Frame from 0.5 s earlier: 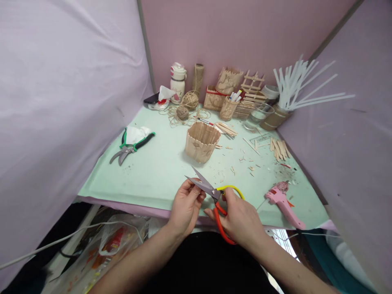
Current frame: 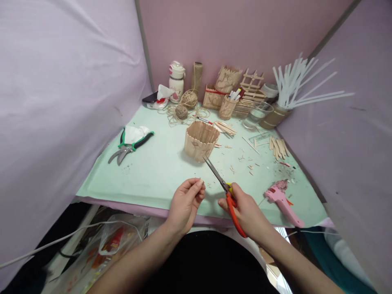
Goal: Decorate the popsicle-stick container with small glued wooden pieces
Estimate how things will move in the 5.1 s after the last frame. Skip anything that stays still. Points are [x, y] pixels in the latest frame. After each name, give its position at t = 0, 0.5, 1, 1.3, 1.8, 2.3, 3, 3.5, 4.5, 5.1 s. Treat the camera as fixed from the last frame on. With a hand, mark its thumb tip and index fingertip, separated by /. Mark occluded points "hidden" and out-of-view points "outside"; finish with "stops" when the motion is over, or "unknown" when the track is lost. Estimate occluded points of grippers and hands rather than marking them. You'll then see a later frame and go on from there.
scissors with red and yellow handles: [227, 189] [222, 196] [222, 197] [222, 198] [227, 196] [232, 189] [236, 190] [237, 187] [221, 193] [221, 195]
small wooden decoration piece: [203, 183] hidden hidden hidden [205, 190] [209, 191] [212, 191] [214, 190] hidden hidden
left hand: [203, 181]/[201, 182] [203, 185]/[201, 184] [202, 187]/[201, 187] [202, 187]/[202, 188] [205, 187]/[204, 189] [213, 191]/[211, 195] [211, 189]/[212, 194] [215, 190]/[213, 194] [203, 184]/[201, 184] [203, 185]/[201, 186]
right hand: [217, 197]/[232, 201] [221, 210]/[231, 205] [221, 210]/[231, 207] [221, 213]/[231, 209] [224, 207]/[236, 209] [214, 196]/[213, 187] [214, 194]/[224, 192] [214, 192]/[223, 189] [217, 207]/[226, 200] [215, 208]/[228, 204]

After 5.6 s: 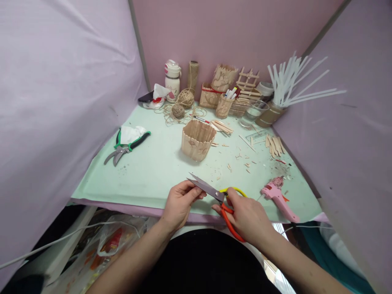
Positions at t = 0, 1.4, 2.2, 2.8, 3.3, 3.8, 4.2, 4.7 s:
scissors with red and yellow handles: [220, 197] [224, 198] [225, 199] [224, 191] [177, 177] [162, 169] stops
small wooden decoration piece: hidden hidden hidden [199, 186] [173, 202] [193, 179] [222, 186] [222, 186]
left hand: [203, 187]/[202, 188] [201, 194]/[203, 193] [200, 196]/[204, 192] [198, 183]/[198, 185] [172, 204]/[170, 204] [192, 179]/[190, 184] [222, 185]/[219, 188] [224, 186]/[220, 187]
right hand: [215, 203]/[229, 206] [221, 206]/[234, 205] [221, 208]/[235, 205] [218, 200]/[233, 204] [188, 188]/[186, 184] [203, 181]/[195, 177] [225, 189]/[220, 186] [228, 187]/[220, 185]

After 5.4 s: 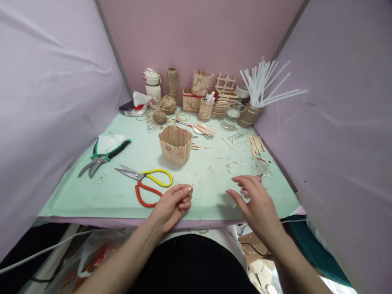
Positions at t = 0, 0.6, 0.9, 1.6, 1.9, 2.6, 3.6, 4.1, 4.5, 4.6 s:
pink hot glue gun: [247, 193] [256, 189] [250, 193] [230, 206] [229, 206] [229, 206] [229, 205] [266, 188] [262, 184] [262, 182]
small wooden decoration piece: [191, 188] [188, 189] [188, 187] [190, 187] [190, 188] [191, 189] [191, 188] [189, 187] [183, 187] [181, 187]
left hand: [192, 189]/[191, 191] [190, 189]/[188, 191] [190, 187]/[188, 189] [190, 188]/[189, 187] [190, 188]/[190, 188] [191, 189]/[190, 188] [192, 188]/[190, 188] [191, 188]/[189, 188] [183, 187]/[182, 188] [181, 187]/[179, 186]
right hand: [231, 191]/[232, 182] [255, 195]/[253, 192] unknown

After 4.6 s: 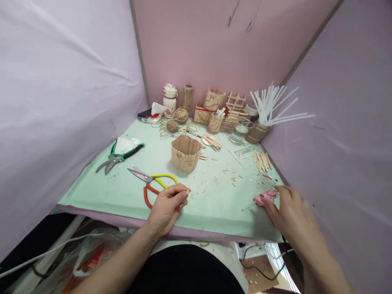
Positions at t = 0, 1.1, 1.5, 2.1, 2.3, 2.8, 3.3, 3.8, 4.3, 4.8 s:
wide popsicle-stick container: [186, 154] [184, 153] [185, 161] [185, 161] [185, 161] [184, 161] [185, 163] [187, 165] stops
small wooden decoration piece: [189, 192] [174, 171] [175, 158] [179, 155] [180, 154] [181, 154] [183, 155] [180, 158] hidden hidden
left hand: [189, 192]/[187, 191] [175, 171]/[174, 172] [173, 158]/[176, 158] [176, 153]/[181, 156] [176, 151]/[181, 155] [177, 147]/[181, 155] [180, 149]/[183, 156] [172, 148]/[166, 135] [181, 159]/[171, 145] [181, 162]/[174, 147]
right hand: [262, 195]/[269, 187] [193, 158]/[185, 129] [187, 153]/[188, 138] unknown

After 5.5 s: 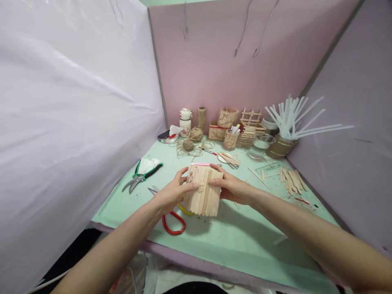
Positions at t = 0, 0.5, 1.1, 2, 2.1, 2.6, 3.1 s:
wide popsicle-stick container: [203, 189] [204, 189] [199, 160] [174, 152] [176, 151] [177, 155] [178, 156]
left hand: [199, 182]/[192, 168] [198, 181]/[188, 165] [209, 177]/[174, 150] [185, 163]/[156, 147] [186, 162]/[158, 147] [185, 168]/[164, 152] [158, 176]/[160, 175]
right hand: [208, 180]/[208, 163] [209, 179]/[211, 161] [210, 186]/[207, 161] outside outside [289, 177]/[279, 184] [252, 182]/[256, 189]

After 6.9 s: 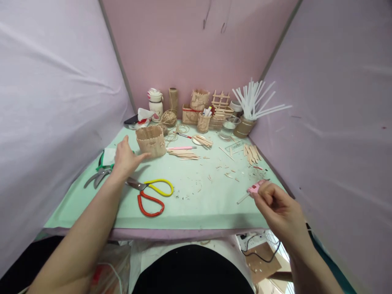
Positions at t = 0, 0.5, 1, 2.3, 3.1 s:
left hand: [147, 152]/[128, 136] [241, 248]/[247, 215] [202, 181]/[214, 178] [210, 177]/[209, 177] [203, 172]/[203, 172]

